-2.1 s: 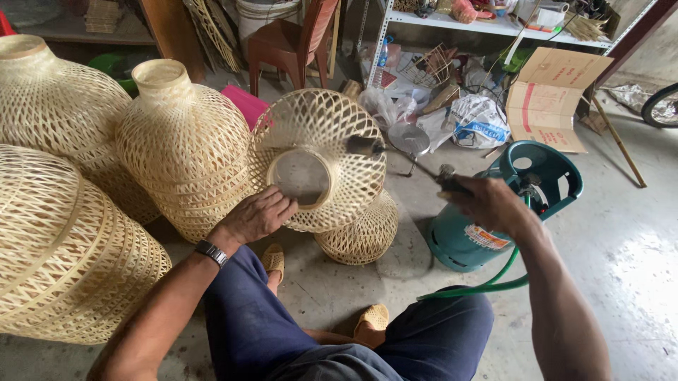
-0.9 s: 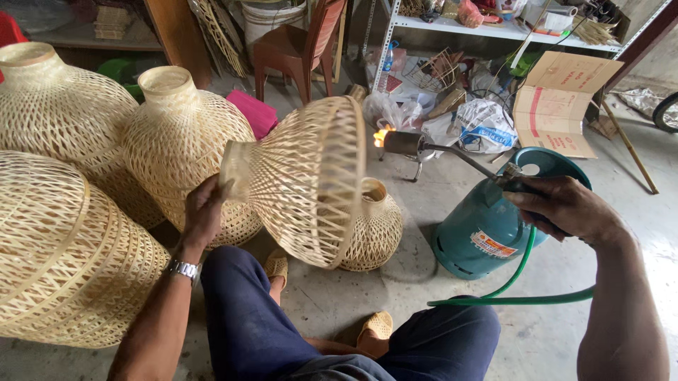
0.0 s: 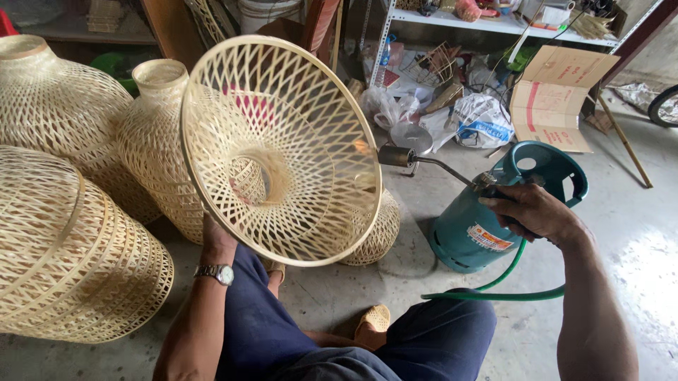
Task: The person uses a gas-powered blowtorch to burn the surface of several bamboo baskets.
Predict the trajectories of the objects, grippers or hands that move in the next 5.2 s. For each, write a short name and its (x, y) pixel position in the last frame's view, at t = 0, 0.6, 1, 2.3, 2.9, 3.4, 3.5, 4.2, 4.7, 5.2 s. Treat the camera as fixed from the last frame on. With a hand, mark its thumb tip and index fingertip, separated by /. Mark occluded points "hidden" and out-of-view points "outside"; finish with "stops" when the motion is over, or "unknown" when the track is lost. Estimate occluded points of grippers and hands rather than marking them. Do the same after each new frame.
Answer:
funnel-shaped woven bamboo basket: (281, 151) (259, 127) (266, 138) (330, 203) (337, 218) (372, 251) (371, 250) (357, 193) (340, 179) (323, 163)
gas blowtorch with green hose: (458, 175) (439, 197) (428, 198) (426, 173) (439, 157) (439, 166) (440, 164) (389, 172) (409, 171) (420, 179)
left hand: (213, 192)/(231, 183) (208, 180)/(212, 169) (210, 175)/(212, 168) (263, 212)/(270, 212) (281, 228)/(302, 222) (292, 237)/(296, 233) (290, 236)/(294, 230) (270, 183)/(268, 165) (257, 178)/(248, 157) (249, 176)/(238, 156)
right hand: (486, 203)/(491, 215) (471, 221)/(470, 235) (466, 225)/(468, 240) (452, 205)/(456, 219) (432, 202)/(440, 212) (445, 208)/(458, 208) (447, 208)/(459, 207) (400, 214)/(410, 211) (411, 215)/(421, 216) (421, 219)/(431, 218)

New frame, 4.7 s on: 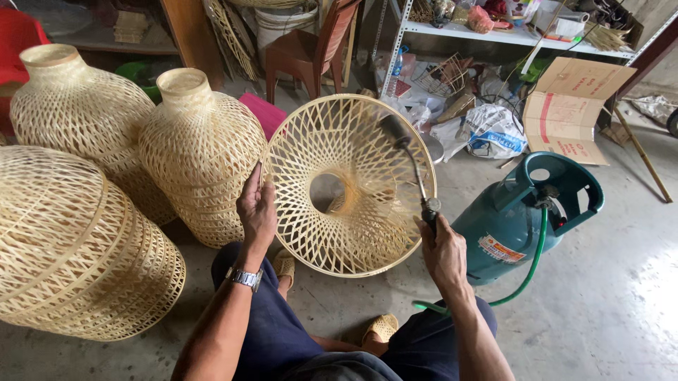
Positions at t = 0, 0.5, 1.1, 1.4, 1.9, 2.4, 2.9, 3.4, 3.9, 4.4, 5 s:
funnel-shaped woven bamboo basket: (350, 185) (334, 169) (319, 122) (327, 132) (344, 145) (350, 120) (360, 123) (387, 138) (387, 147) (393, 147) (388, 144)
gas blowtorch with green hose: (418, 180) (429, 188) (417, 209) (409, 194) (392, 163) (404, 209) (382, 202) (406, 194) (418, 174) (394, 178) (375, 170)
left hand: (270, 181)/(261, 160) (261, 178)/(252, 158) (244, 148)/(230, 125) (250, 151)/(238, 128) (267, 158)/(256, 134) (264, 137)/(256, 116) (252, 129)/(244, 111) (260, 135)/(250, 116) (280, 147)/(273, 126) (279, 146)/(272, 125) (275, 144)/(268, 122)
right hand: (419, 224)/(428, 225) (429, 227)/(439, 227) (432, 245)/(440, 239) (420, 227)/(429, 225) (405, 201)/(412, 195) (424, 247)/(428, 238) (406, 234)/(409, 236) (427, 238)/(425, 226) (425, 220)/(434, 215) (407, 231)/(414, 226) (396, 215)/(407, 211)

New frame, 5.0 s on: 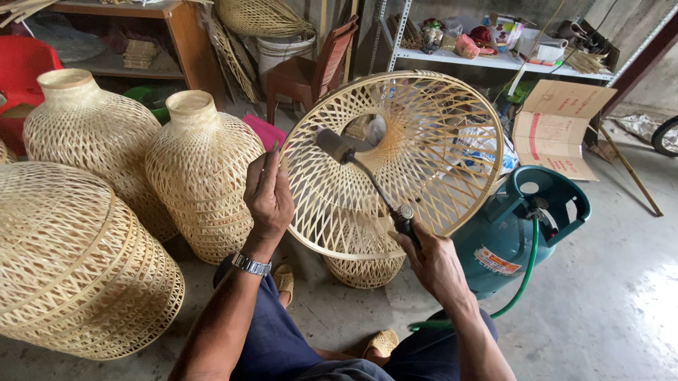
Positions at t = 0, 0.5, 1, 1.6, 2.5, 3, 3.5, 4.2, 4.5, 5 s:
funnel-shaped woven bamboo basket: (390, 165) (381, 146) (363, 129) (354, 134) (345, 138) (355, 164) (374, 164) (373, 153) stops
gas blowtorch with green hose: (378, 189) (368, 210) (398, 230) (409, 217) (438, 209) (416, 170) (358, 192) (385, 166) (405, 161) (381, 174)
left hand: (282, 167)/(275, 147) (270, 153)/(263, 138) (253, 143)/(244, 124) (255, 149)/(244, 131) (251, 149)/(241, 129) (262, 160)/(257, 140) (273, 158)/(269, 140) (270, 154)/(265, 136) (269, 154)/(263, 137) (274, 160)/(266, 141)
right hand: (400, 234)/(410, 230) (397, 257)/(400, 264) (422, 276)/(425, 257) (423, 261)/(428, 250) (441, 261)/(442, 257) (421, 220)/(420, 216) (387, 237)/(390, 238) (398, 211)/(403, 219) (408, 212)/(410, 210) (390, 219)/(392, 212)

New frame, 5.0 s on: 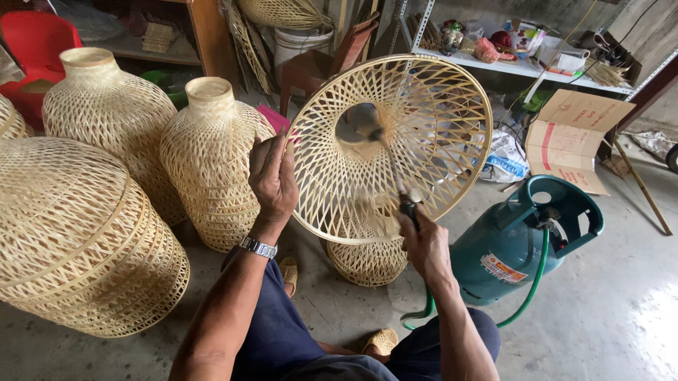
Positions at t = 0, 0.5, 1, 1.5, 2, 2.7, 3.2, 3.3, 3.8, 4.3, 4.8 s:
funnel-shaped woven bamboo basket: (388, 149) (381, 146) (378, 136) (361, 140) (369, 172) (340, 160) (374, 201) (387, 223) (395, 279) (360, 205) (340, 170)
gas blowtorch with green hose: (394, 171) (414, 165) (367, 223) (454, 204) (405, 170) (480, 191) (472, 139) (458, 143) (427, 166) (429, 190) (449, 208)
left hand: (290, 151)/(283, 133) (285, 149)/(278, 130) (279, 142)/(271, 123) (265, 136)/(257, 117) (282, 156)/(280, 139) (249, 191)/(242, 174) (301, 244)/(290, 235) (308, 236)/(283, 227) (338, 218)/(334, 194) (293, 184)/(296, 169) (269, 174)/(264, 154)
right hand: (401, 217)/(403, 210) (418, 218)/(420, 214) (393, 263)/(393, 263) (454, 252)/(452, 259) (415, 226)/(415, 218) (449, 238)/(452, 250) (457, 200)/(475, 205) (457, 203)/(481, 207) (451, 220)/(461, 203) (449, 233)/(459, 231) (455, 254)/(466, 254)

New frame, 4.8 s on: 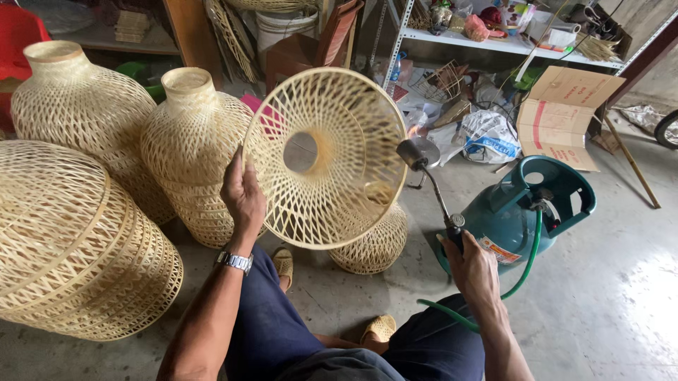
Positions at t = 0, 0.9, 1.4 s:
funnel-shaped woven bamboo basket: (325, 159) (328, 140) (344, 149)
gas blowtorch with green hose: (438, 195) (414, 206) (390, 177)
right hand: (444, 241)/(455, 241) (423, 246)/(429, 248) (396, 215)/(403, 212)

